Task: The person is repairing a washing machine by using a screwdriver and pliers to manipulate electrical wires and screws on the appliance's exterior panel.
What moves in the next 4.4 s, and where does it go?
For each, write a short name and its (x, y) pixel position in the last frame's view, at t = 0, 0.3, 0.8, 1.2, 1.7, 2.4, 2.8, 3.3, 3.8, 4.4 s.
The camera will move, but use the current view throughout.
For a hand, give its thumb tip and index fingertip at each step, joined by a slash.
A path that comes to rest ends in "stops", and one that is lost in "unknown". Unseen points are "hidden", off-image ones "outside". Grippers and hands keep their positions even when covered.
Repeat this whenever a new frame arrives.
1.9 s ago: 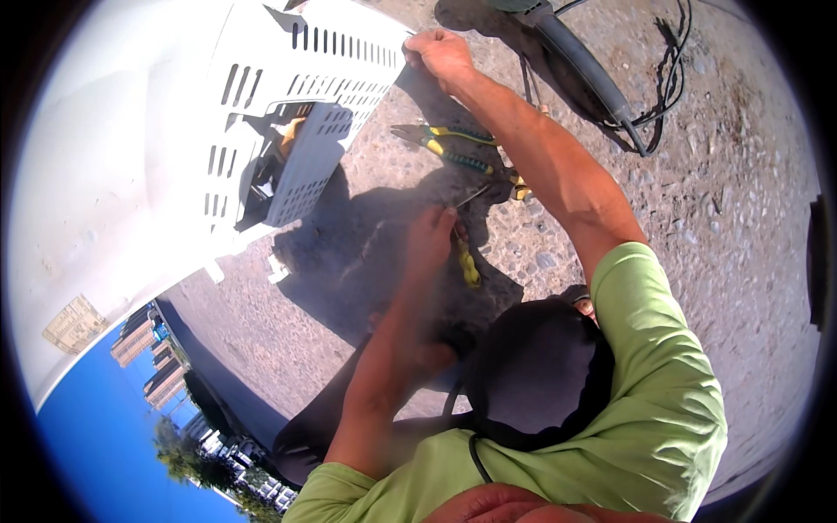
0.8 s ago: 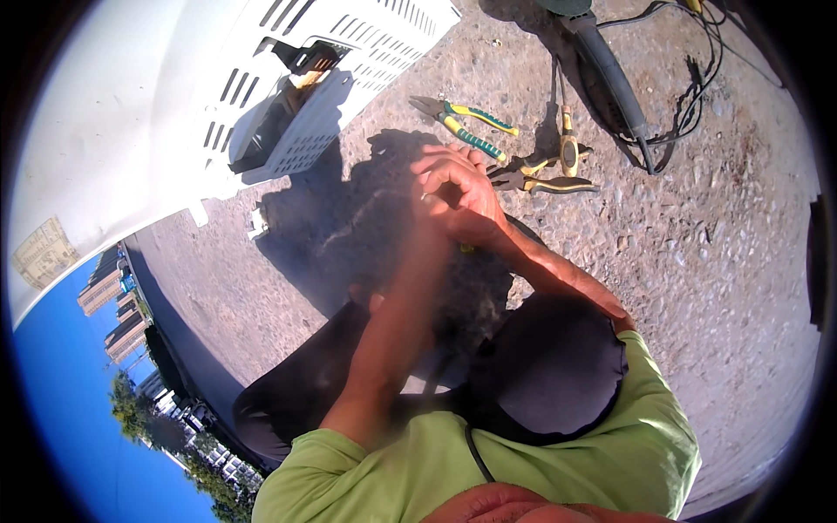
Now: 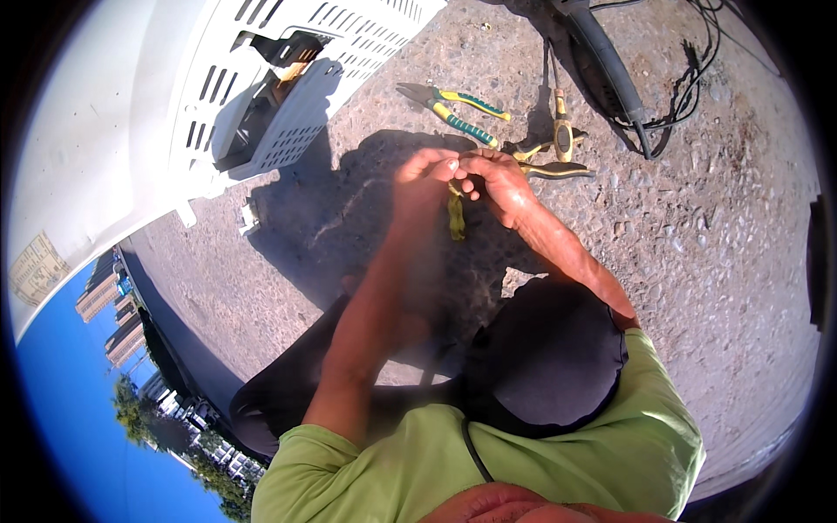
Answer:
yellow-handled screwdriver: (455, 213) (452, 194) (449, 194) (469, 194) (465, 196) (461, 187) (463, 171) (470, 154) (493, 75) (484, 56)
left hand: (453, 163)/(457, 155) (417, 155)/(423, 148) (394, 145)/(402, 150) (378, 142)/(385, 146) (389, 139)/(396, 143) (387, 125)/(389, 128) (385, 109)/(395, 110) (370, 100)/(398, 109) (396, 149)/(412, 156) (408, 152)/(419, 164)
right hand: (464, 164)/(462, 168) (453, 217)/(464, 182) (456, 218)/(458, 183) (489, 215)/(482, 187) (487, 219)/(482, 185) (473, 212)/(466, 184) (471, 191)/(468, 163) (474, 179)/(474, 149) (492, 103)/(495, 81) (482, 79)/(486, 61)

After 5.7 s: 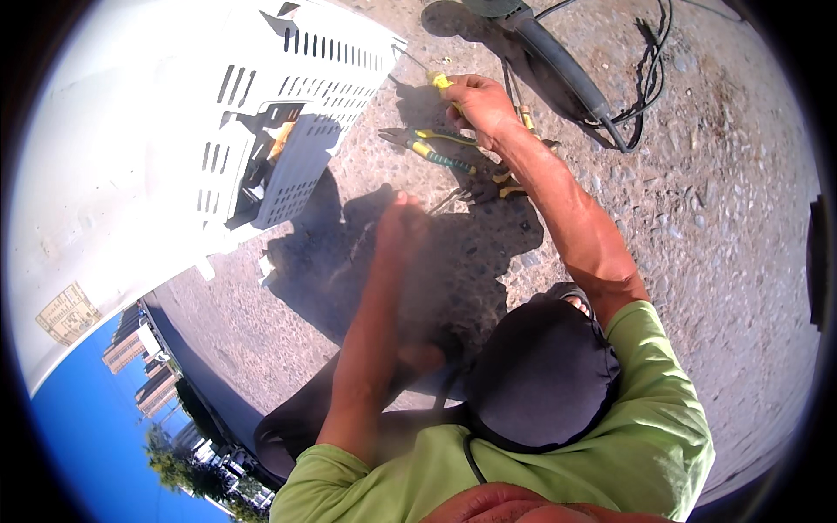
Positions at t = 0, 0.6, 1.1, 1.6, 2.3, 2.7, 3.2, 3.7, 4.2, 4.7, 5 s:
right hand: (446, 92)/(444, 89) (445, 100)/(448, 83) (446, 76)/(443, 81) (446, 110)/(452, 89) (445, 100)/(452, 92) (452, 100)/(458, 77) (456, 72)/(449, 73) (460, 80)/(467, 74) (456, 78)/(458, 82) (452, 79)/(444, 87) (445, 91)/(455, 79)

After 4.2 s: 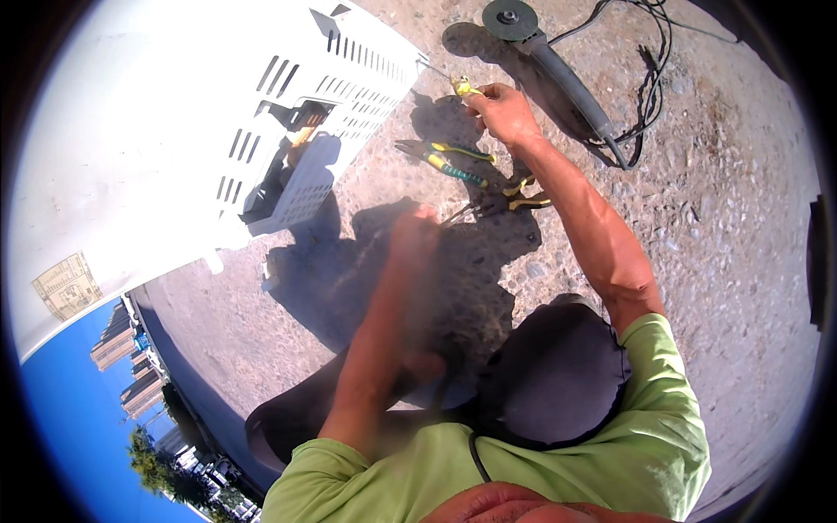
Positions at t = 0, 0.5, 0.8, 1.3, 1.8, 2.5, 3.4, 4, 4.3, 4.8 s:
yellow-handled screwdriver: (462, 86) (459, 95) (457, 95) (458, 98) (456, 96) (459, 107) (458, 108) (453, 112) (455, 108) (455, 101)
left hand: (421, 207)/(428, 213) (423, 209)/(430, 215) (424, 209)/(430, 215) (423, 209)/(430, 214) (426, 207)/(434, 213) (445, 95)/(446, 114) (451, 91)/(451, 105) (448, 91)/(444, 100) (448, 90)/(446, 99) (446, 83)/(444, 92)
right hand: (473, 96)/(474, 100) (470, 97)/(461, 104) (463, 107)/(472, 97) (473, 99)/(461, 105) (458, 110)/(467, 99) (474, 100)/(462, 107) (479, 109)/(460, 126) (476, 122)/(461, 132) (464, 131)/(477, 121) (465, 123)/(478, 114)

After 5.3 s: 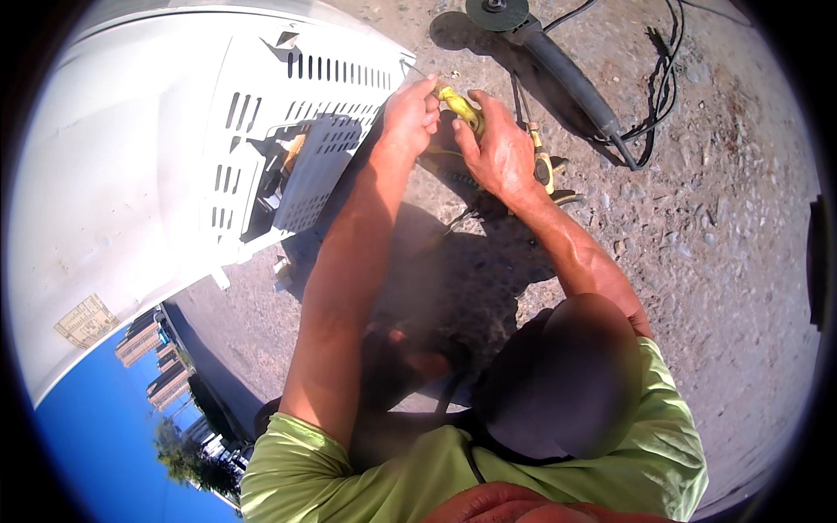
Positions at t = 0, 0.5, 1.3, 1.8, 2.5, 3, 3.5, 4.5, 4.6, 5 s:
yellow-handled screwdriver: (449, 97) (443, 107) (460, 200) (459, 203) (460, 208) (457, 205) stops
left hand: (433, 78)/(431, 88) (429, 84)/(435, 94) (447, 173)/(452, 183) (443, 177)/(449, 187) (443, 182)/(449, 189) (443, 172)/(445, 185) (446, 191)/(447, 186) (440, 170)/(441, 180) stops
right hand: (462, 117)/(479, 96) (466, 121)/(449, 125) (403, 65)/(412, 74) (399, 65)/(409, 66) (399, 66)/(407, 66) (399, 66)/(406, 64) (403, 65)/(411, 66) (394, 70)/(391, 69) (393, 72)/(389, 71) (395, 78)/(385, 75)

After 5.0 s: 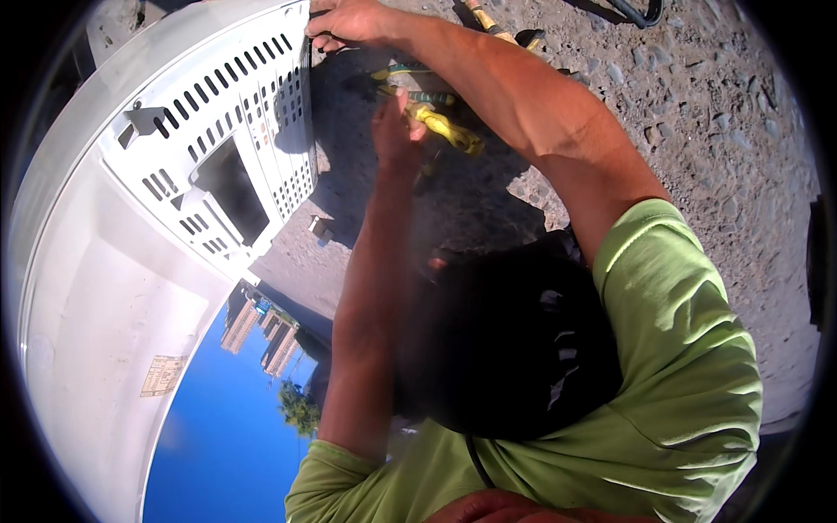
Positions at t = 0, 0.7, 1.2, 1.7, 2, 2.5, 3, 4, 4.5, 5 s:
yellow-handled screwdriver: (433, 120) (434, 125) (434, 126) (432, 121) (436, 112) (492, 188) (496, 198) (355, 72) (463, 159) (427, 174)
left hand: (397, 91)/(404, 105) (401, 98)/(411, 105) (401, 99)/(411, 109) (411, 107)/(415, 103) (404, 93)/(414, 100) (463, 139)/(481, 139) (470, 160)/(484, 159) (362, 68)/(361, 67) (479, 156)/(476, 144) (473, 150)/(453, 136)
right hand: (306, 26)/(298, 27) (311, 37)/(313, 26) (314, 40)/(318, 26) (320, 44)/(313, 30) (365, 52)/(356, 57) (486, 108)/(473, 119) (486, 111)/(467, 120) (520, 140)/(511, 149) (510, 117)/(502, 138) (514, 132)/(506, 137)

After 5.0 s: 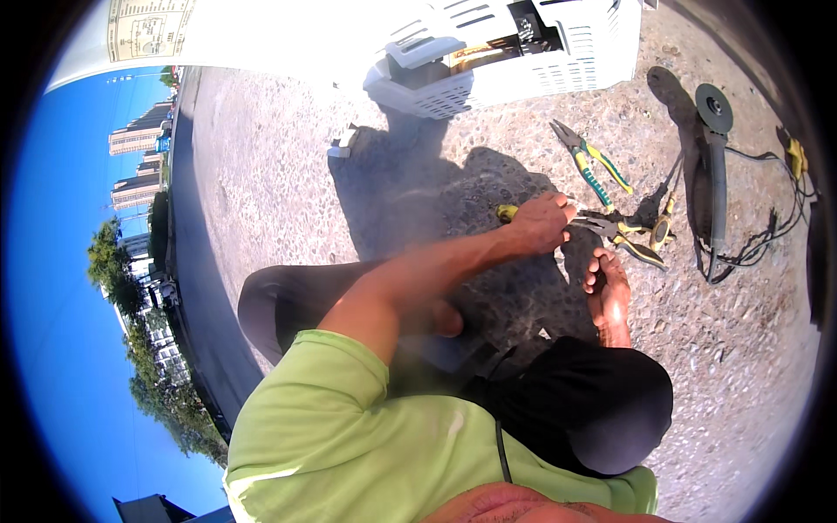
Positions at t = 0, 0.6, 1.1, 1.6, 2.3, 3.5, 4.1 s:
yellow-handled screwdriver: (521, 213) (544, 223) (546, 221) (547, 219) (537, 152) (552, 204) (568, 240)
green and yellow pliers: (587, 160) (587, 160) (587, 160) (587, 160) (584, 154) (556, 225) hidden
black and yellow pliers: (620, 233) (620, 233) (629, 238) (593, 255) (577, 209) (533, 252) (527, 271)
pale orange-handled screwdriver: (666, 217) (666, 217) (666, 217) (666, 217) (624, 181) (596, 237) hidden
left hand: (567, 237)/(566, 217) (559, 228)/(551, 223) (610, 223)/(605, 214) (592, 250)/(589, 234) (576, 185)/(586, 176) (547, 228)/(555, 230) (555, 256)/(564, 254)
right hand: (607, 257)/(598, 254) (611, 257)/(601, 264) (672, 263)/(662, 259) (669, 258)/(659, 258) (613, 199)/(618, 213) (584, 256)/(579, 248) (573, 276)/(570, 272)

